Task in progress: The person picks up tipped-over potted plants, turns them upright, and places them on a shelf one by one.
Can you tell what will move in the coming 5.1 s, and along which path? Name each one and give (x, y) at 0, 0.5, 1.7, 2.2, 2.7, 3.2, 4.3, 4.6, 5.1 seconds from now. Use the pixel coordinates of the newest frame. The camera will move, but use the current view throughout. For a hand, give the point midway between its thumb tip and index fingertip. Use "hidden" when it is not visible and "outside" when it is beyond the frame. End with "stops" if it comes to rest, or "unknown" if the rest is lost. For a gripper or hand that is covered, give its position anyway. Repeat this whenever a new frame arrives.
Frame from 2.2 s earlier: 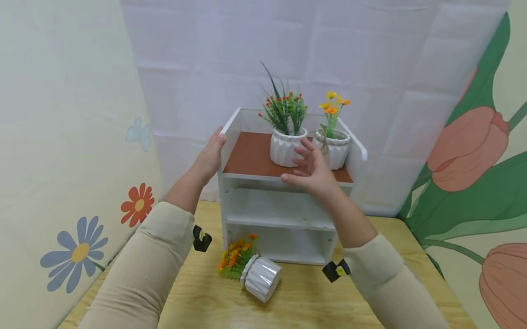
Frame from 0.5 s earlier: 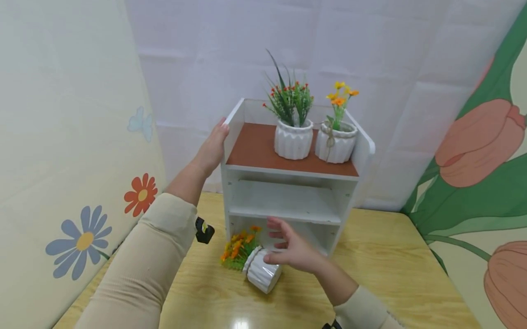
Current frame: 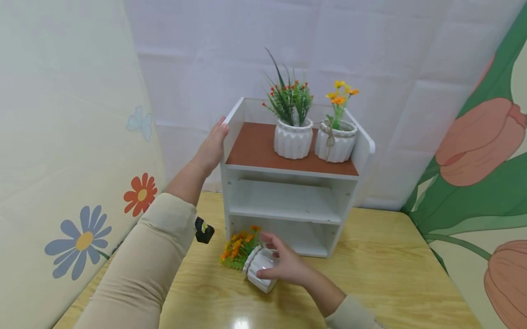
white pot with a dense bunch of yellow and orange flowers: (254, 262) (253, 262) (253, 262) (257, 261) (263, 260) (270, 260) (283, 265) (288, 268) (293, 271)
right hand: (249, 252) (246, 259) (244, 262) (251, 261) (258, 261) (266, 261) (279, 267) (283, 270) (288, 274)

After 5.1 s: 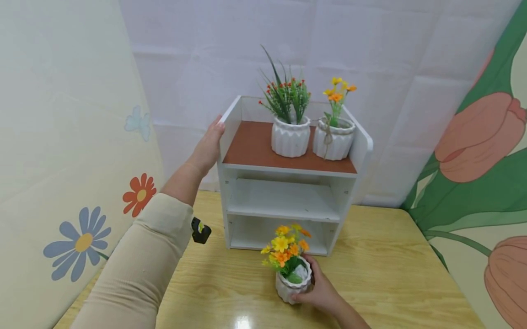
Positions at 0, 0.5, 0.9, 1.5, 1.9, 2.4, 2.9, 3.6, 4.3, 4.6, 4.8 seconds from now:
white pot with a dense bunch of yellow and orange flowers: (291, 271) (292, 273) (293, 273) (292, 272) (290, 265) (289, 246) (283, 221) (268, 172) (251, 135) (249, 130) (246, 128)
right hand: (287, 273) (288, 276) (288, 276) (287, 275) (284, 266) (283, 247) (279, 221) (263, 175) (245, 136) (242, 130) (239, 128)

